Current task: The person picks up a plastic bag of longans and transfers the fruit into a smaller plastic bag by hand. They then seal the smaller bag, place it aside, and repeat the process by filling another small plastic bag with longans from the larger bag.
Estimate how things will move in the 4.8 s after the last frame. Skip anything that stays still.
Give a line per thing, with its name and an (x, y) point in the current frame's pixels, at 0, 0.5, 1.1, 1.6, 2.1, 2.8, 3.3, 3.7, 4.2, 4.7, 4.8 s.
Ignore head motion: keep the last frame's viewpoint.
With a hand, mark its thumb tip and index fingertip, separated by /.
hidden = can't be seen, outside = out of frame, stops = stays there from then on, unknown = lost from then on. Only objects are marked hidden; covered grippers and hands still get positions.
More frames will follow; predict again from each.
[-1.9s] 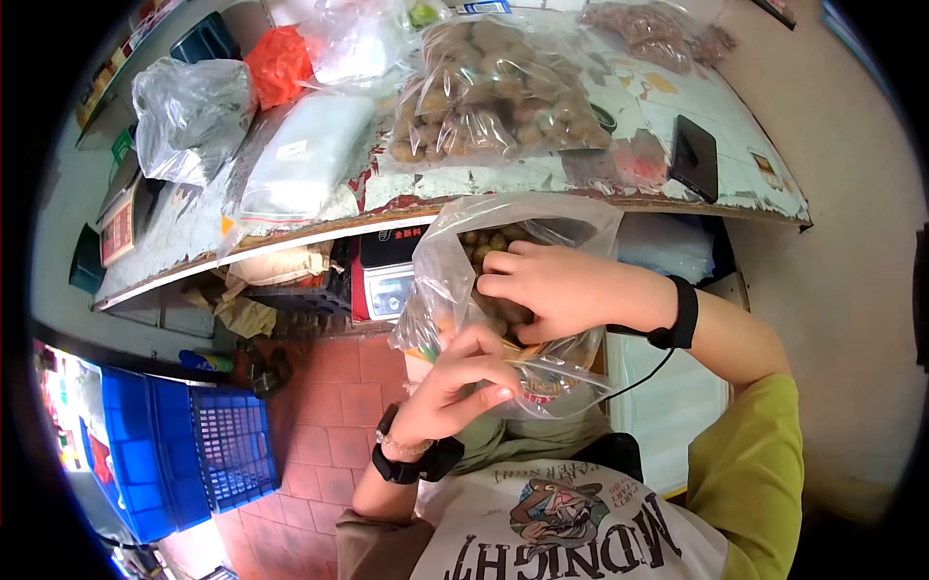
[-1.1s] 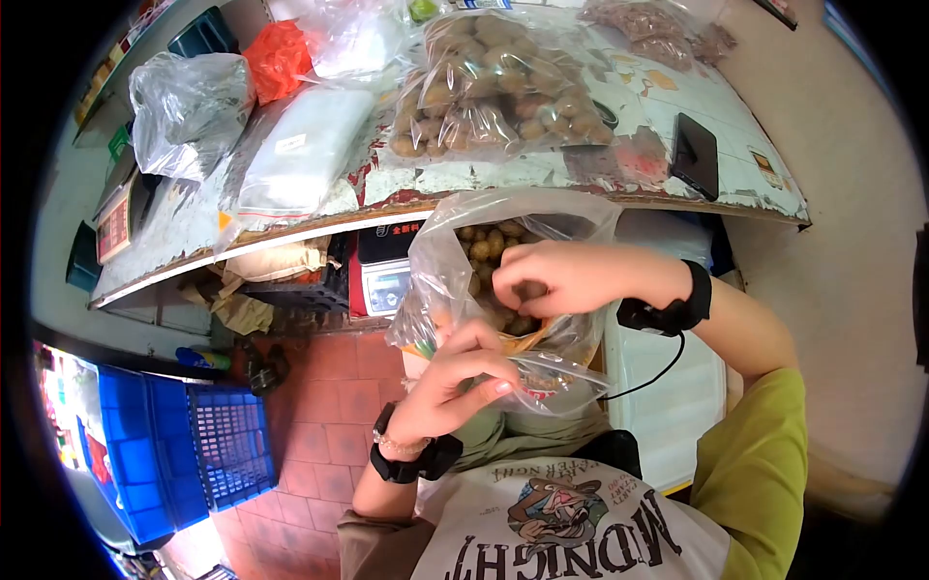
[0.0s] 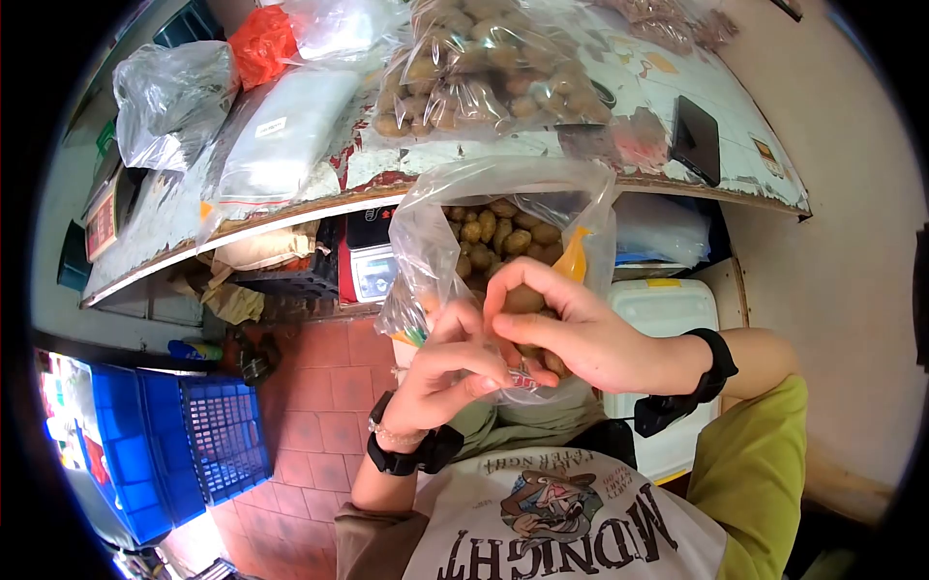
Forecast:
small clear zip bag with red print: (543, 389) (541, 411) (531, 410) (530, 406) (541, 384) (541, 379) (537, 384) (532, 376) (553, 370) (523, 395) (520, 394)
handful of brown longans: (531, 322) (531, 364) (530, 361) (511, 346) hidden hidden hidden hidden hidden hidden hidden
left hand: (506, 385)/(510, 380) (509, 396)/(512, 391) (500, 424)/(505, 414) (500, 406)/(507, 395) (506, 402)/(507, 393) (509, 386)/(508, 381) (499, 377)/(494, 373) (499, 364)/(479, 360) (511, 364)/(509, 361) (515, 382)/(513, 381) (513, 380)/(511, 377)
right hand: (501, 311)/(494, 309) (513, 396)/(501, 388) (520, 397)/(497, 381) (515, 383)/(480, 327) (538, 286)/(520, 256) (548, 302)/(472, 239) (530, 301)/(474, 245) (503, 279)/(481, 248) (527, 283)/(470, 237) (514, 292)/(458, 240) (512, 285)/(457, 237)

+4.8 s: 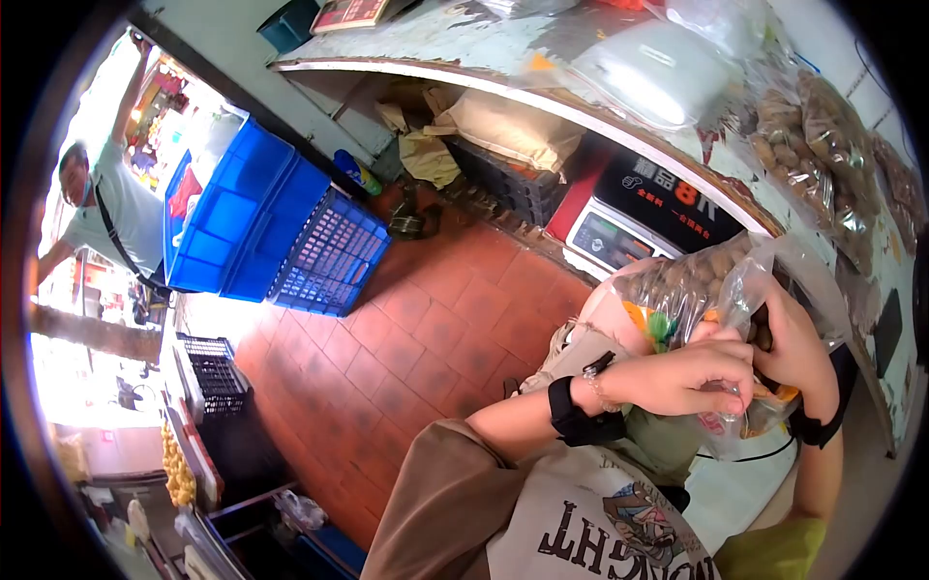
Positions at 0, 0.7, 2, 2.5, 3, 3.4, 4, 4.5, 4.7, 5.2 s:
small clear zip bag with red print: (732, 426) (754, 424) (743, 426) (744, 427) (743, 427) (744, 426) (749, 426) (744, 425) (748, 432) (765, 429)
handful of brown longans: (761, 331) (803, 305) (786, 401) (788, 402) (771, 412) hidden hidden hidden hidden hidden
left hand: (738, 412)/(734, 409) (729, 420)/(732, 416) (717, 437)/(734, 427) (718, 437)/(735, 429) (718, 437)/(735, 426) (720, 436)/(735, 422) (721, 434)/(734, 422) (718, 428)/(731, 415) (725, 421)/(734, 409) (724, 424)/(730, 417)
right hand: (751, 338)/(749, 272) (800, 277)/(792, 265) (789, 390)/(785, 373) (780, 389)/(775, 376) (792, 382)/(781, 369) (798, 382)/(785, 367) (815, 426)/(807, 389) (753, 459)/(766, 452) (766, 454)/(779, 445) (795, 451)/(804, 446)

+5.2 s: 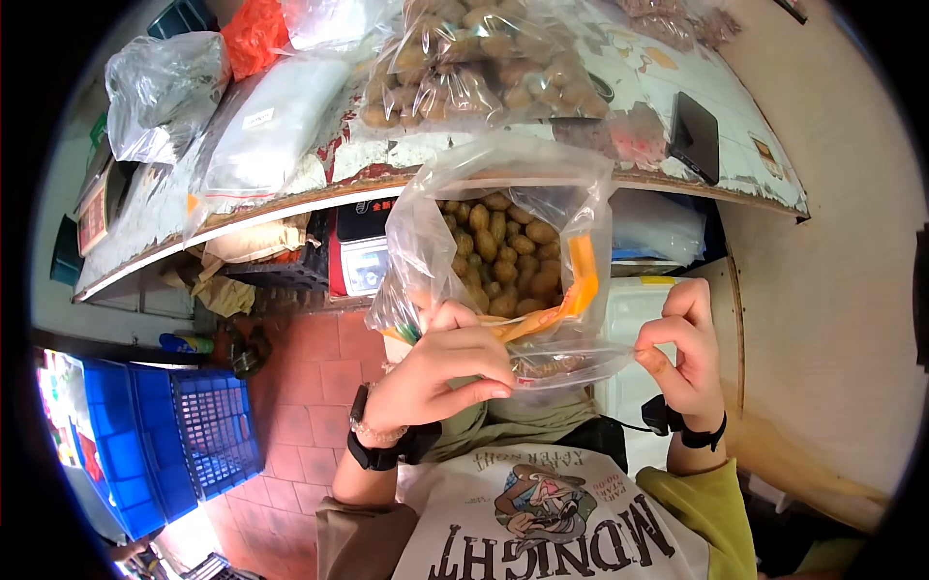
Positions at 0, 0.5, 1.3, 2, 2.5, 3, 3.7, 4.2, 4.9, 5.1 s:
small clear zip bag with red print: (563, 365) (533, 372) (529, 385) (528, 388) (532, 390) (532, 388) (534, 392) (532, 391) (520, 386) (514, 395)
handful of brown longans: hidden hidden hidden hidden hidden hidden (491, 275) (512, 223) (565, 375) (546, 381)
left hand: (507, 394)/(507, 384) (490, 400)/(490, 392) (481, 403)/(480, 402) (476, 406)/(478, 404) (478, 404)/(480, 402) (479, 397)/(481, 395) (488, 408)/(490, 404) (493, 403)/(491, 398) (491, 404)/(491, 397) (492, 410)/(494, 406)
right hand: (631, 353)/(638, 341) (597, 373)/(592, 362) (504, 338)/(420, 245) (506, 340)/(439, 279) (507, 314)/(469, 284) (521, 312)/(474, 257) (514, 299)/(474, 270) (515, 210)/(478, 197) (558, 347)/(526, 365) (531, 402)/(529, 384)

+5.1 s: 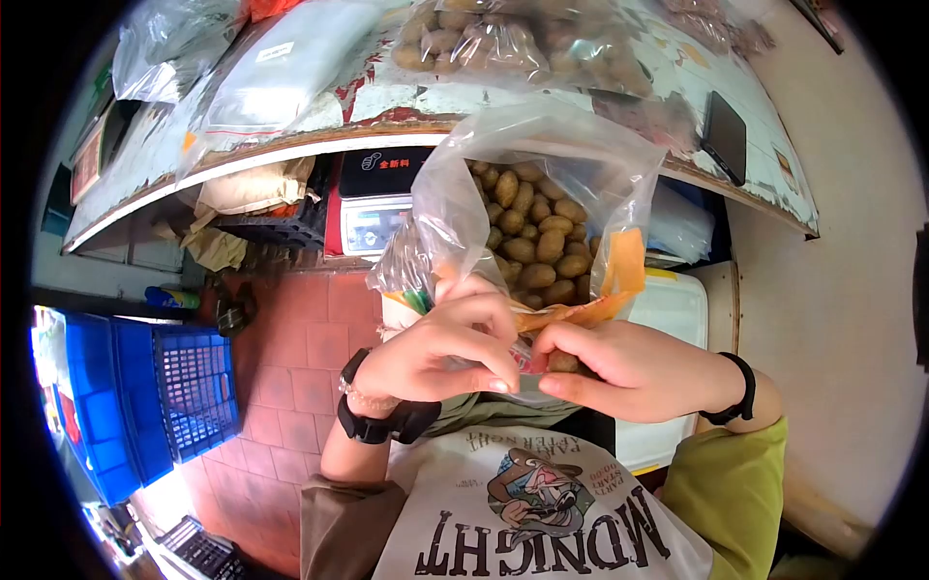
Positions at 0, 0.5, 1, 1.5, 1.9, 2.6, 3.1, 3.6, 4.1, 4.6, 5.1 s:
small clear zip bag with red print: (531, 374) (539, 375) (536, 365) (540, 364) (549, 366) (554, 366) (547, 368) stops
handful of brown longans: (566, 362) (575, 352) (593, 351) hidden hidden hidden hidden hidden hidden hidden hidden
handful of brown longans: hidden hidden hidden hidden hidden hidden (531, 222) (528, 214) (566, 215) (561, 208) (564, 221)
right hand: (549, 384)/(546, 364) (569, 365)/(532, 338) (560, 376)/(526, 304) (559, 362)/(520, 287) (552, 275)/(526, 219) (532, 255)/(500, 206) (534, 239)/(506, 202) (525, 236)/(509, 199) (551, 168)/(524, 167) (554, 162)/(533, 162) (557, 184)/(538, 173)

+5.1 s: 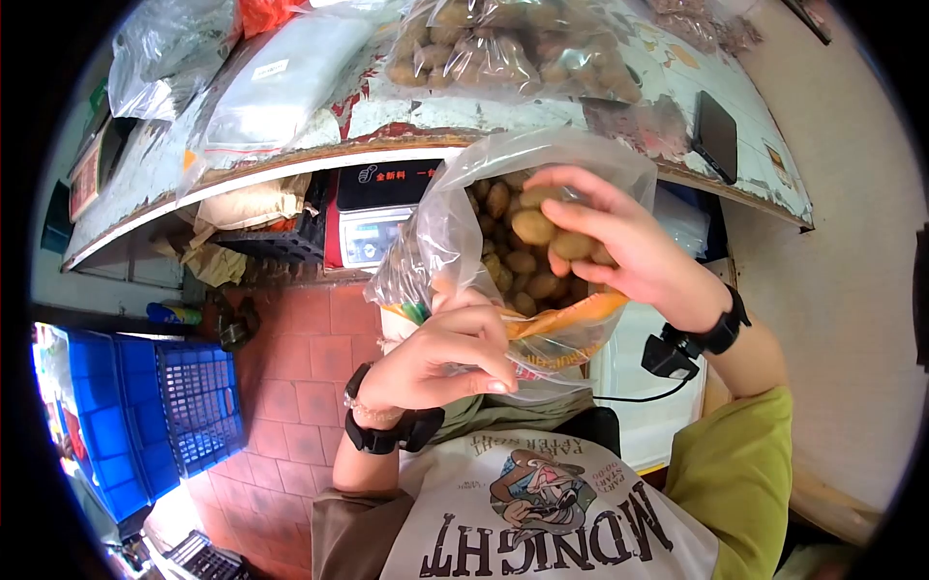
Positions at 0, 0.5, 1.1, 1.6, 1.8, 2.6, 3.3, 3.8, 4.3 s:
small clear zip bag with red print: (547, 374) (536, 384) (532, 385) (526, 391) (533, 388) (550, 375) (542, 373) stops
handful of brown longans: (559, 229) (557, 351) (555, 370) (548, 387) (531, 369) hidden hidden hidden hidden
right hand: (551, 194)/(533, 183) (546, 370)/(527, 332) (531, 400)/(525, 361) (530, 409)/(514, 377) (533, 401)/(516, 363) (554, 292)/(508, 234) (543, 275)/(511, 229) (549, 282)/(507, 253) (540, 274)/(522, 261)

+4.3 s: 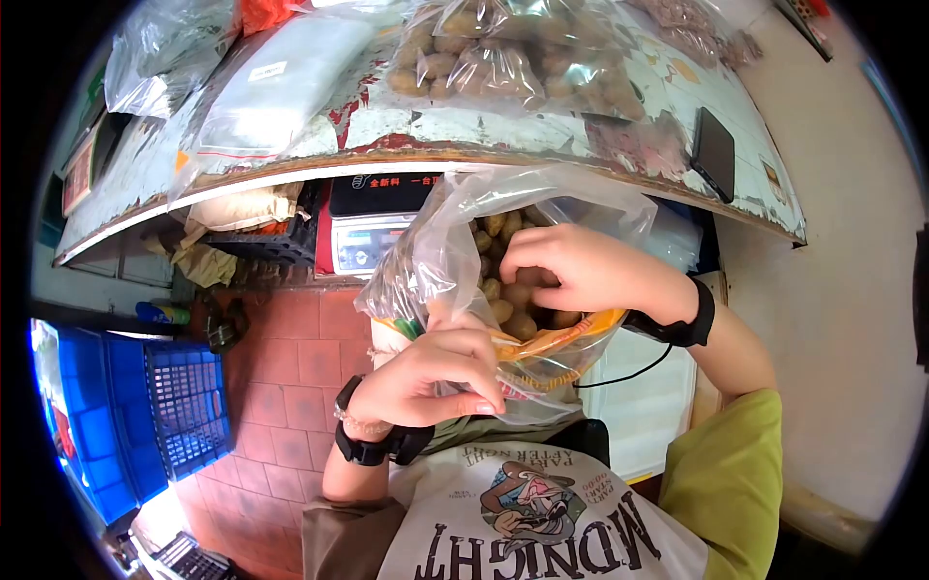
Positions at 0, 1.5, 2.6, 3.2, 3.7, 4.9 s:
small clear zip bag with red print: (536, 393) (532, 400) (536, 402) (544, 403) (548, 403) (522, 416)
handful of brown longans: (536, 277) (555, 376) hidden hidden hidden hidden
handful of brown longans: hidden hidden hidden (549, 312) (577, 267) (524, 404)
right hand: (536, 291)/(519, 278) (555, 411)/(515, 370) (524, 326)/(472, 273) (547, 327)/(530, 311) (553, 252)/(530, 248) (523, 416)/(517, 396)

